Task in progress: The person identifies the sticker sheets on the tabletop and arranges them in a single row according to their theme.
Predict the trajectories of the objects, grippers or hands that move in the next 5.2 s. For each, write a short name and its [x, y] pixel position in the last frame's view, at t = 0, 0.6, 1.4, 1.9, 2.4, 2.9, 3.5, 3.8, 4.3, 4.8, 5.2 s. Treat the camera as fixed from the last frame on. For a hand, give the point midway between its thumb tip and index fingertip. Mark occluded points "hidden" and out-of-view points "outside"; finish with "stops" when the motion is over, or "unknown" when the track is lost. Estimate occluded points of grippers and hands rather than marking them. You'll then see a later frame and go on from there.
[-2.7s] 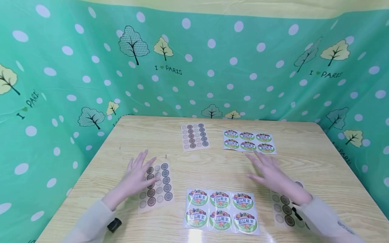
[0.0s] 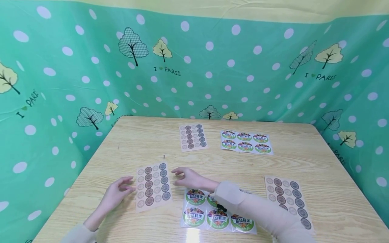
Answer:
tan sheet of round brown stickers: [153, 186] [153, 186] [153, 186] [152, 186] [153, 187] [153, 187] [153, 187] [153, 187] [151, 187] [149, 184] [146, 179]
left hand: [129, 185] [129, 187] [129, 186] [129, 186] [130, 186] [131, 186] [133, 183] [132, 182] [131, 182] [129, 178] [126, 174]
right hand: [169, 180] [165, 181] [164, 183] [163, 184] [163, 183] [162, 183] [161, 183] [162, 182] [164, 178] [163, 174] [161, 171]

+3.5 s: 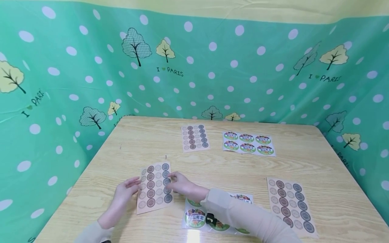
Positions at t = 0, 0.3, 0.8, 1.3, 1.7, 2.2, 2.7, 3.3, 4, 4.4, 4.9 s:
tan sheet of round brown stickers: [155, 187] [155, 187] [153, 187] [151, 184] [148, 180] [143, 175] [137, 172] [131, 170] stops
left hand: [135, 183] [134, 182] [133, 182] [131, 178] [128, 174] [125, 168] [119, 164] [114, 164] stops
right hand: [163, 184] [164, 182] [165, 178] [165, 174] [163, 171] [156, 168] [150, 167] [143, 169] stops

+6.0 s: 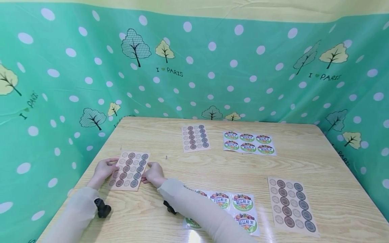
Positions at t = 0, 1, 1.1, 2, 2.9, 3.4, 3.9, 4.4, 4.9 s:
left hand: [113, 166] [127, 154] [129, 153] [152, 148] [171, 143] [176, 140] [179, 137] stops
right hand: [141, 171] [154, 164] [157, 163] [183, 152] [201, 143] [205, 139] stops

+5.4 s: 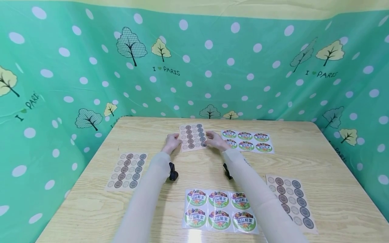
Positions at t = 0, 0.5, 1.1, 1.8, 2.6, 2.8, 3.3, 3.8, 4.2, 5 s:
tan sheet of round brown stickers: [193, 137] [193, 136] [193, 137] [193, 137] [192, 139] [192, 139] [193, 140] [192, 141] [189, 143] [182, 151]
left hand: [178, 137] [178, 137] [176, 137] [177, 138] [176, 135] [176, 135] [178, 135] [176, 136] [174, 138] [165, 147]
right hand: [203, 137] [203, 138] [203, 136] [202, 136] [202, 135] [203, 135] [204, 137] [204, 138] [202, 140] [195, 148]

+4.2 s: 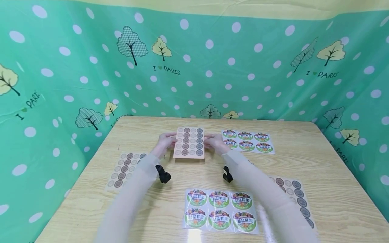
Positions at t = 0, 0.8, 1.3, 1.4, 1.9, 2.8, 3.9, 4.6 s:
tan sheet of round brown stickers: [189, 142] [182, 151] [175, 155] [174, 157] [169, 161] [162, 168] stops
left hand: [174, 137] [165, 146] [158, 151] [157, 152] [151, 157] [144, 164] stops
right hand: [202, 140] [196, 148] [189, 153] [188, 155] [183, 160] [175, 166] stops

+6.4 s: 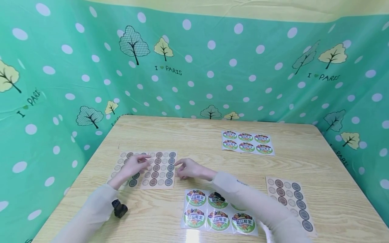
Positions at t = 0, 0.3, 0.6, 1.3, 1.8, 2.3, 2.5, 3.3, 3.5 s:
left hand: [146, 160] [152, 161] [157, 162] [172, 162] [188, 162] [202, 164] [208, 165] [239, 170] [246, 173]
right hand: [173, 172] [177, 174] [182, 174] [202, 171] [223, 171] [242, 172] [247, 173] [276, 178] [282, 181]

